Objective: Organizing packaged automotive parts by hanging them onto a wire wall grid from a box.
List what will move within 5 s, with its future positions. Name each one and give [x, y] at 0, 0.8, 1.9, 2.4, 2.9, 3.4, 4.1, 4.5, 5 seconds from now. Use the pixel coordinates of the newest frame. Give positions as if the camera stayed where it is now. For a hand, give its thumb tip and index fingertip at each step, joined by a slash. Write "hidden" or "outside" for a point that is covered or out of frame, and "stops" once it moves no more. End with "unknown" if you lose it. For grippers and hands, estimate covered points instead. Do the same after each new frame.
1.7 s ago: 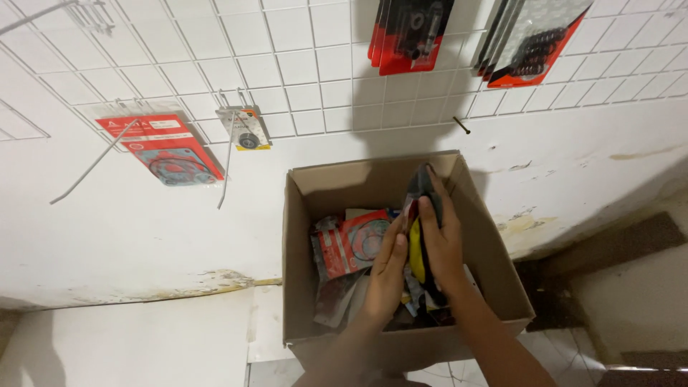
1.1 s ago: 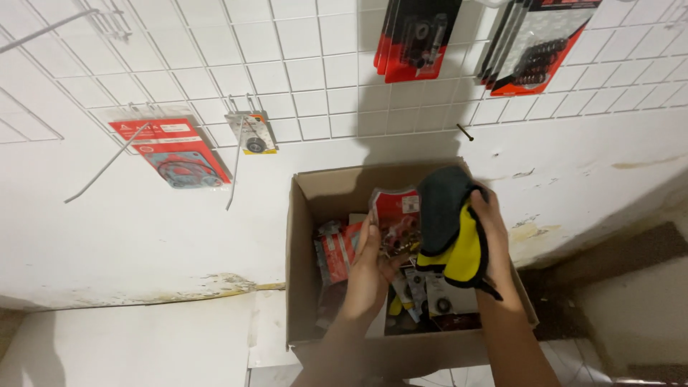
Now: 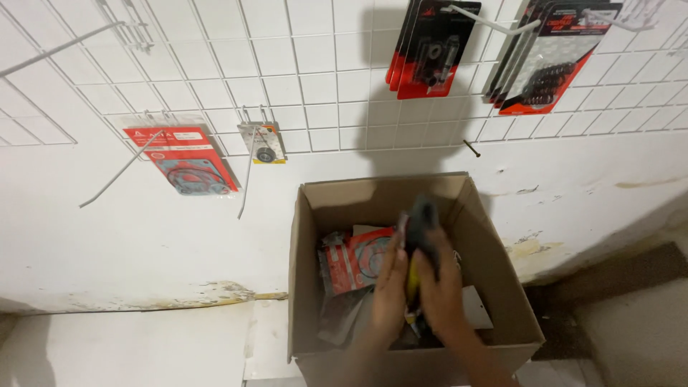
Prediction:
grey and yellow cleaning cloth: [420, 243] [429, 236] [443, 242] [415, 257] [404, 253] [400, 264] [449, 246] [431, 261] [405, 260]
small red blister pack of metal parts: [402, 236] [413, 250] [411, 244] [389, 231] [392, 228] [393, 234] [391, 246] [392, 247] [376, 234]
left hand: [401, 257]/[403, 234] [410, 261]/[414, 240] [390, 245]/[399, 234] [391, 242]/[378, 216] [372, 238]/[397, 230] [367, 229]/[388, 230] [366, 233]/[389, 227] [381, 234]/[393, 222] [388, 257]/[377, 222]
right hand: [419, 257]/[421, 231] [426, 242]/[433, 211] [443, 235]/[449, 215] [422, 287]/[425, 250] [387, 284]/[388, 249] [381, 297]/[383, 258] [463, 236]/[457, 239] [458, 238]/[451, 239] [422, 289]/[408, 257]

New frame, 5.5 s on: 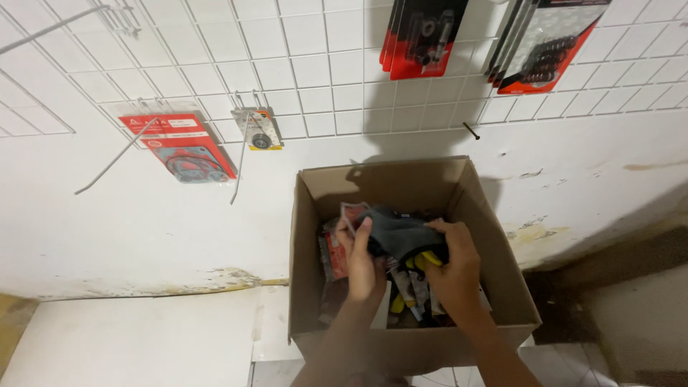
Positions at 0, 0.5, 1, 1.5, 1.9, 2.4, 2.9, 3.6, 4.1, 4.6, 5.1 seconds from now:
grey and yellow cleaning cloth: [406, 239] [401, 240] [429, 225] [371, 261] [368, 265] [391, 237] [402, 221] [375, 263] [437, 248] [394, 269] [397, 255]
small red blister pack of metal parts: [358, 224] [362, 214] [385, 229] [381, 222] [381, 227] [382, 215] [386, 240] [386, 224] [389, 230] [392, 227] [394, 223]
left hand: [365, 226]/[365, 211] [369, 234]/[374, 219] [361, 216]/[379, 204] [371, 231]/[391, 224] [367, 227]/[386, 222] [363, 223]/[391, 216] [370, 223]/[396, 216] [371, 220]/[387, 216] [374, 231]/[373, 208] [366, 227]/[387, 208] [373, 226]/[395, 207]
right hand: [422, 261]/[424, 230] [407, 257]/[441, 207] [429, 251]/[440, 220] [385, 300]/[376, 255] [388, 298]/[375, 264] [420, 285]/[392, 244] [426, 270]/[403, 219] [398, 302]/[372, 258] [432, 256]/[446, 239] [409, 297]/[399, 255] [419, 307]/[392, 265]

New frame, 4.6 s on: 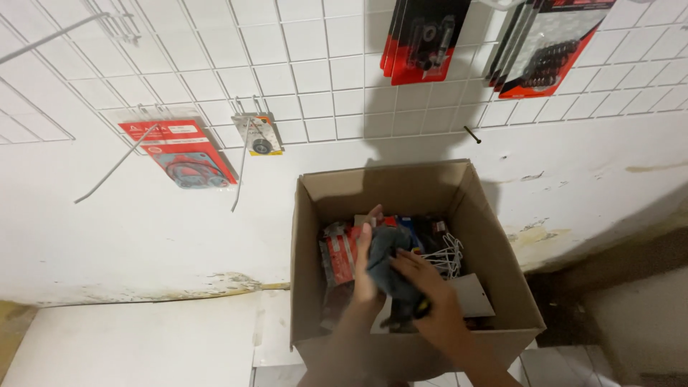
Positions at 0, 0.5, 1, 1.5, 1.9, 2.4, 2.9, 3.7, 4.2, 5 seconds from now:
grey and yellow cleaning cloth: [392, 271] [395, 257] [410, 233] [408, 237] [394, 243] [404, 267] [419, 278] [395, 225] [391, 267] [418, 253]
small red blister pack of metal parts: [390, 229] [392, 225] [388, 249] [385, 255] [382, 246] [378, 235] [369, 232] [383, 249] [379, 232] [385, 247]
left hand: [364, 229]/[385, 210] [371, 228]/[393, 209] [373, 226]/[403, 210] [374, 226]/[392, 230] [373, 238]/[394, 233] [343, 227]/[371, 208] [339, 226]/[364, 205] [371, 234]/[394, 229] [350, 227]/[375, 214] [355, 226]/[383, 212]
right hand: [407, 299]/[397, 257] [417, 309]/[390, 268] [429, 285]/[409, 237] [422, 288]/[403, 234] [408, 292]/[388, 240] [414, 310]/[403, 262] [423, 297]/[428, 263] [419, 276]/[390, 223] [407, 303]/[382, 280] [432, 294]/[422, 248]

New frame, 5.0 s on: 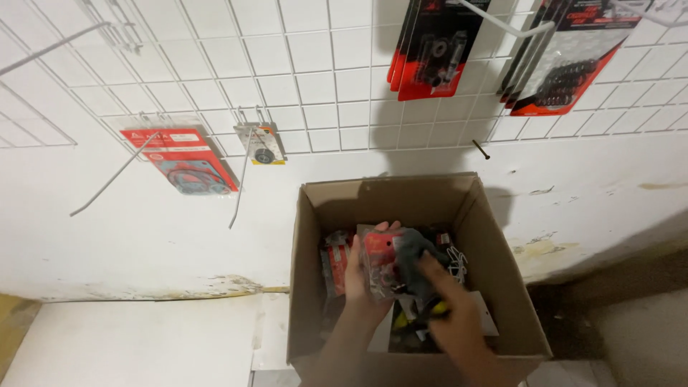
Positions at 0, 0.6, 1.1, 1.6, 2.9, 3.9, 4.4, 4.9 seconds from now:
grey and yellow cleaning cloth: [418, 268] [396, 259] [408, 249] [409, 274] [427, 276] [383, 284] [394, 261] [415, 243]
small red blister pack of metal parts: [384, 261] [384, 263] [384, 264] [373, 256] [381, 261] [397, 246] [393, 255] [389, 264]
left hand: [354, 238]/[383, 225] [365, 239]/[390, 222] [361, 241]/[396, 232] [339, 242]/[365, 223] [357, 238]/[387, 223] [372, 237]/[402, 231] [363, 235]/[399, 229] [363, 237]/[396, 232]
right hand: [431, 311]/[422, 263] [418, 313]/[386, 265] [429, 297]/[412, 245] [421, 324]/[405, 277] [426, 285]/[441, 250] [403, 293]/[385, 273] [418, 287]/[397, 246] [439, 271]/[417, 234]

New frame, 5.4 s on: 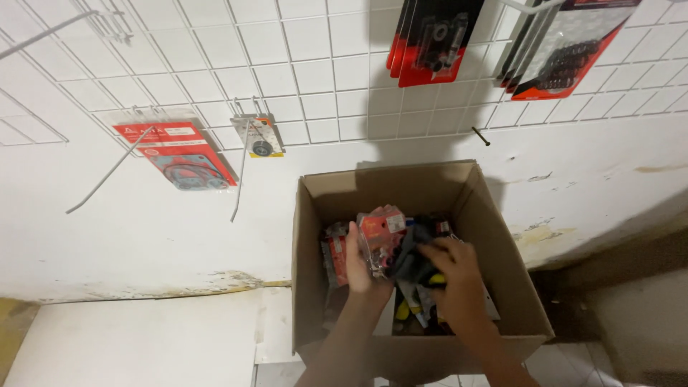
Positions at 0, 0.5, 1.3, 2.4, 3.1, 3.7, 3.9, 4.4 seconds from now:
grey and yellow cleaning cloth: [415, 256] [389, 259] [384, 259] [371, 291] [375, 289] [400, 241] [379, 266] [379, 255]
small red blister pack of metal parts: [382, 241] [395, 226] [391, 225] [380, 240] [377, 235] [386, 247] [389, 228] [387, 224]
left hand: [350, 226]/[381, 210] [374, 225]/[401, 212] [371, 219]/[400, 217] [345, 227]/[370, 206] [360, 230]/[381, 212] [358, 223]/[389, 212] [359, 227]/[397, 222] [374, 229]/[400, 216]
right hand: [431, 295]/[419, 252] [425, 283]/[400, 248] [396, 279]/[384, 253] [388, 321]/[376, 287] [383, 310]/[383, 277] [422, 265]/[404, 231] [404, 289]/[379, 255] [374, 281]/[378, 245]

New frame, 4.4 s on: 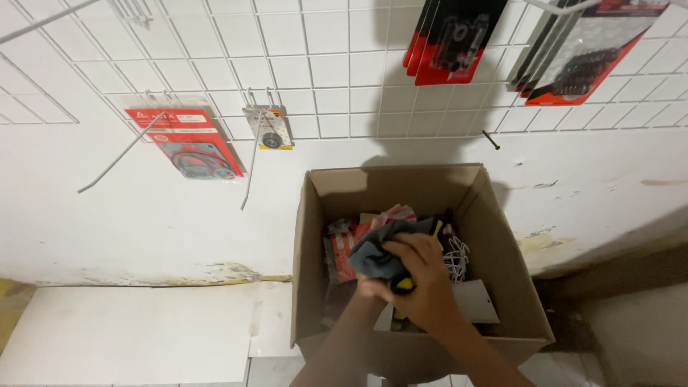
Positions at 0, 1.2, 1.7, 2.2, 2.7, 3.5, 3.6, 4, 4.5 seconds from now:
grey and yellow cleaning cloth: [384, 249] [412, 226] [429, 214] [431, 231] [422, 250] [422, 239] [417, 246] [425, 227] [439, 239]
small red blister pack of metal parts: [392, 219] [391, 257] [405, 246] [397, 241] [390, 229] [407, 225] [406, 225] [401, 243] [397, 231]
left hand: [379, 224]/[406, 212] [385, 223]/[399, 219] [395, 222]/[403, 213] [362, 218]/[387, 222] [355, 224]/[380, 216] [393, 222]/[381, 215] [392, 217]/[380, 211] [387, 223]/[403, 224] [368, 229]/[388, 226]
right hand: [378, 275]/[383, 239] [403, 247]/[398, 221] [427, 224]/[427, 207] [429, 248]/[428, 228] [424, 288]/[418, 256] [412, 267]/[405, 243] [406, 273]/[400, 251] [416, 253]/[404, 221] [431, 265]/[426, 243]

